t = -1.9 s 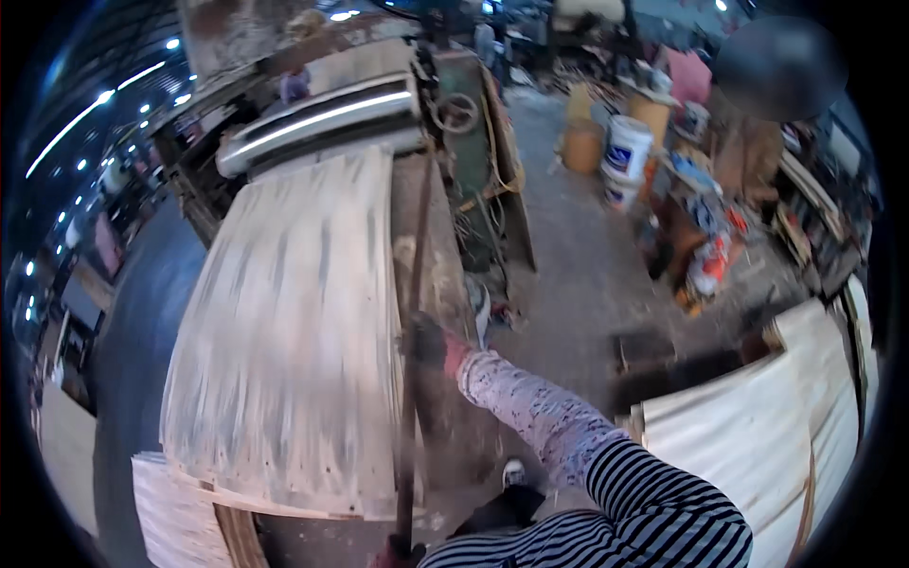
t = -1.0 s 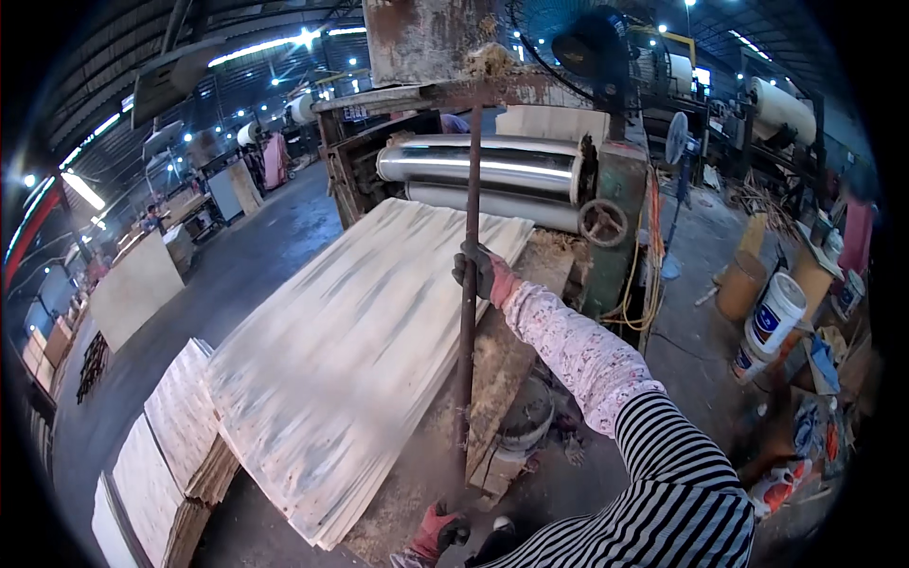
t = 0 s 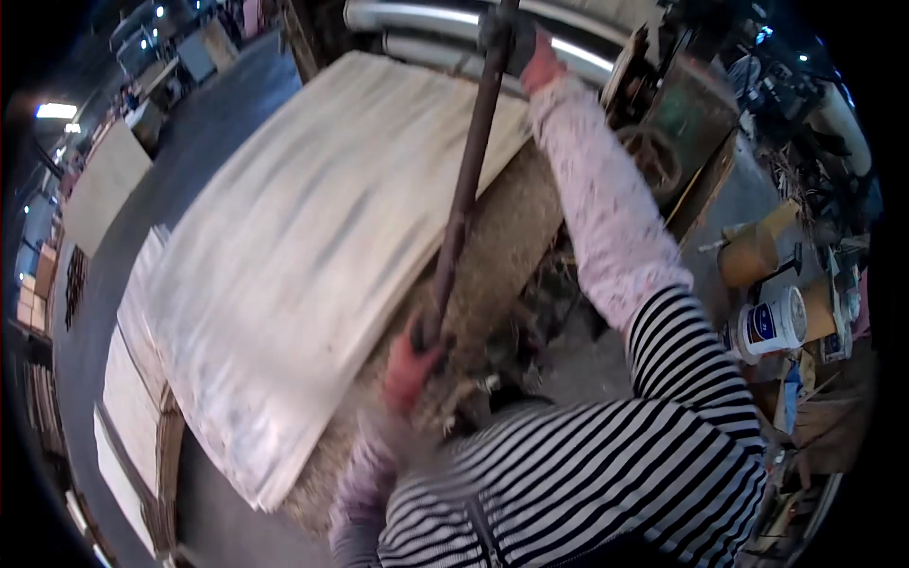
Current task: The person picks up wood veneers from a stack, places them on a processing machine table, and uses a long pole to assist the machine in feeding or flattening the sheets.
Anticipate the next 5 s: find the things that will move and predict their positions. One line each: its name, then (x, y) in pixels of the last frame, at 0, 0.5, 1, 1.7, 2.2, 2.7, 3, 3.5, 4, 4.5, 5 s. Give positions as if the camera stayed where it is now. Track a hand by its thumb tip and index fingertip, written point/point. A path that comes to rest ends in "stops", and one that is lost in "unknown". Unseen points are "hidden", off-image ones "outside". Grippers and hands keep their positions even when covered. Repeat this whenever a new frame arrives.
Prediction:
long rusty metal pole: (487, 92) (498, 79) (496, 53) (494, 52) (494, 56) (496, 52) (497, 61) (492, 57) (483, 54) (495, 53) (494, 52)
left hand: (444, 345)/(429, 315) (453, 299)/(438, 277) (457, 305)/(437, 277) stops
right hand: (505, 12)/(502, 24) (504, 50)/(495, 57) (490, 54)/(485, 57) (490, 55)/(486, 57) (491, 55)/(487, 56) (495, 55)/(491, 53) (494, 59)/(488, 64) (497, 52)/(490, 58) (483, 52)/(475, 54) (493, 55)/(488, 56) (491, 54)/(486, 54)

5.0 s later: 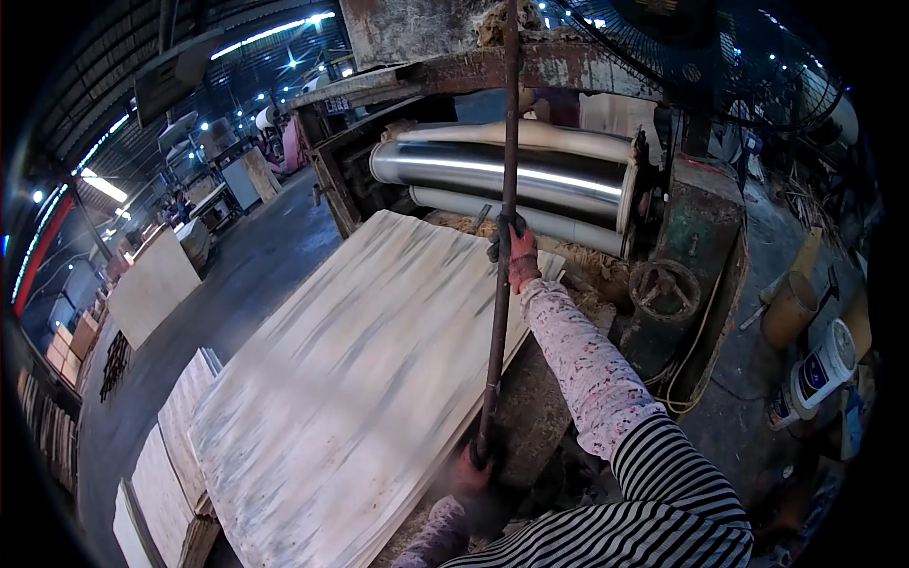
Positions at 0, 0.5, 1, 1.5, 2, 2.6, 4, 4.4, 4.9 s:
left hand: (494, 461)/(475, 439) (493, 461)/(475, 439) (493, 461)/(475, 440) (492, 459)/(474, 439) (492, 460)/(472, 439) (490, 459)/(474, 440) (493, 459)/(471, 439) (493, 459)/(474, 439) (484, 494)/(461, 477)
right hand: (505, 221)/(501, 220) (506, 221)/(502, 222) (505, 220)/(501, 223) (505, 219)/(501, 224) (505, 219)/(502, 224) (505, 220)/(500, 221) (507, 220)/(500, 223) (504, 221)/(500, 223) (495, 197)/(489, 204)

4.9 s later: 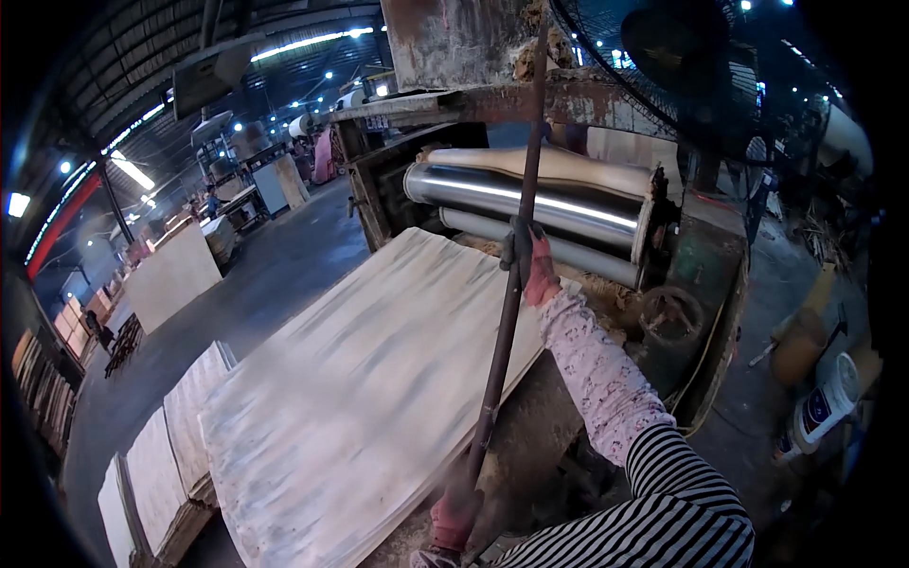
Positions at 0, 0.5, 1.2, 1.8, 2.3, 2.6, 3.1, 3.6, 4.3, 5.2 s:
long rusty metal pole: (521, 241) (471, 302) (401, 435) (450, 549) outside stops
gray-streaked wood veneer sheet: (376, 372) (376, 372) (376, 372) (376, 372) (376, 372) (376, 372) (413, 383) (419, 386) (414, 384) (443, 370)
left hand: (489, 492)/(469, 476) (425, 555)/(410, 539) outside outside outside outside (199, 567)/(205, 561) (203, 461)/(212, 458) (213, 451)/(223, 454) (235, 439)/(242, 444)
right hand: (522, 221)/(517, 227) (464, 284)/(467, 292) (397, 442)/(397, 443) outside (266, 565)/(258, 561) (240, 515)/(230, 508) (250, 485)/(242, 476) (271, 500)/(274, 490) (253, 506)/(262, 498) (272, 498)/(278, 495)

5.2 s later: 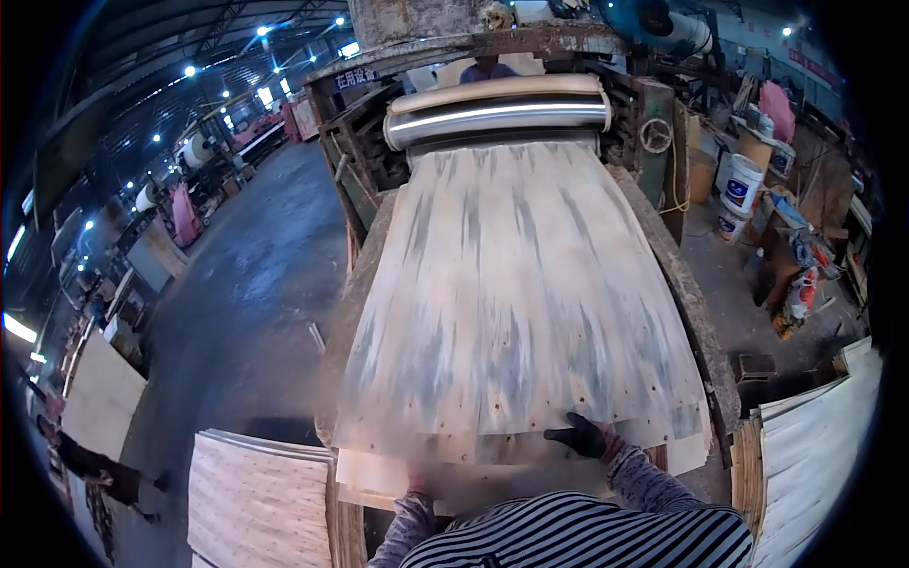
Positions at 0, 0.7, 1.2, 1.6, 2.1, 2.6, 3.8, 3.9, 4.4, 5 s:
left hand: (431, 443)/(441, 442) (443, 448)/(443, 441) (452, 459)/(445, 440) (446, 460)/(437, 439) (449, 458)/(440, 438) (448, 457)/(441, 433) (447, 438)/(463, 436) (446, 438)/(464, 436) (445, 441)/(462, 443) (443, 440)/(462, 444)
right hand: (564, 423)/(552, 427) (563, 428)/(552, 423) (567, 432)/(559, 422) (567, 422)/(557, 418) (572, 419)/(562, 417) (570, 430)/(565, 413) (576, 419)/(573, 407) (576, 416)/(572, 406) (573, 426)/(568, 418) (557, 416)/(547, 407)

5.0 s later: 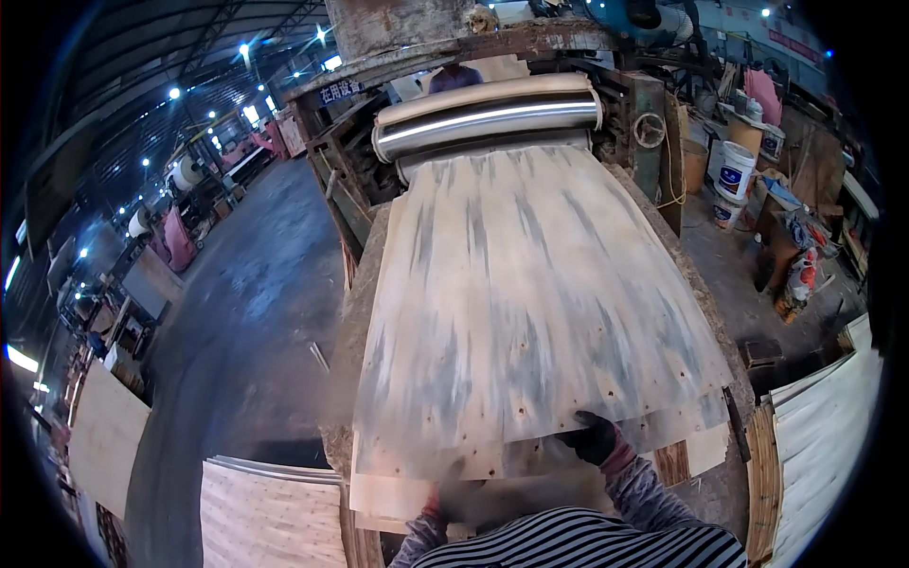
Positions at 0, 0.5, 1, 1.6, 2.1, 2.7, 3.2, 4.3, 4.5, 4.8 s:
gray-streaked wood veneer sheet: (525, 270) (520, 267) (519, 268) (520, 269) (510, 251) stops
left hand: (460, 462)/(479, 464) (464, 461)/(480, 458) (471, 466)/(484, 461) (464, 463)/(482, 463) (468, 483)/(478, 470) (481, 487)/(475, 461) (474, 474)/(483, 464) (468, 477)/(481, 469) (464, 466)/(487, 467) (461, 468)/(484, 469)
right hand: (575, 427)/(563, 418) (581, 418)/(570, 421) (579, 418)/(570, 418) (576, 406)/(565, 396) (568, 376)/(563, 364) (567, 394)/(561, 383) (568, 391)/(561, 381) (560, 398)/(561, 384) (565, 395)/(565, 382) (566, 390)/(562, 383)

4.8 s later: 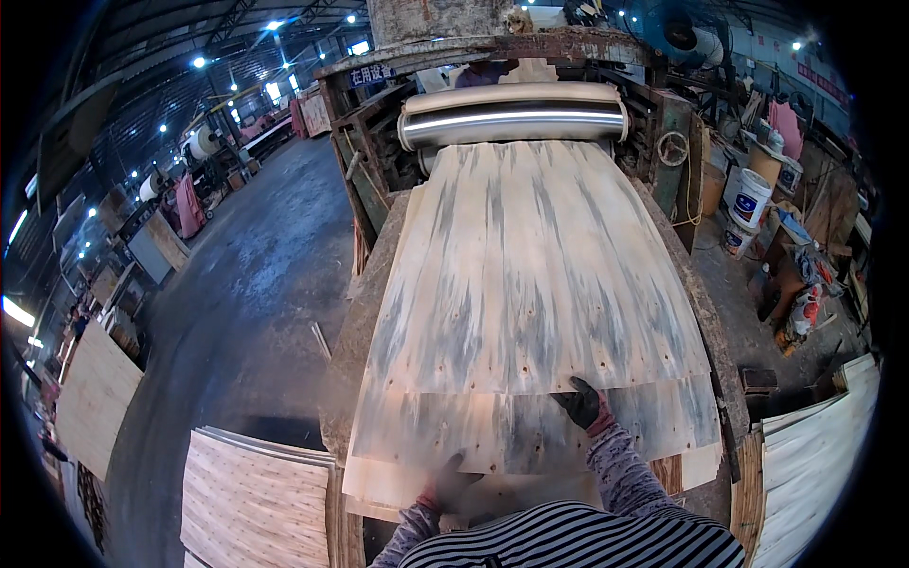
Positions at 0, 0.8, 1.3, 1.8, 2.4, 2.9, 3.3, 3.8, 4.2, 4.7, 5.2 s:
left hand: (462, 454)/(484, 458) (476, 463)/(485, 451) (478, 462)/(487, 459) (467, 468)/(481, 458) (475, 479)/(471, 454) (475, 483)/(475, 455) (478, 484)/(477, 459) (472, 475)/(478, 459) (455, 478)/(463, 472) stops
right hand: (571, 389)/(568, 382) (567, 393)/(569, 381) (569, 390)/(566, 383) (572, 388)/(564, 382) (575, 390)/(568, 382) (575, 394)/(569, 384) (573, 390)/(565, 379) (586, 350)/(577, 345) (568, 334)/(564, 327) stops

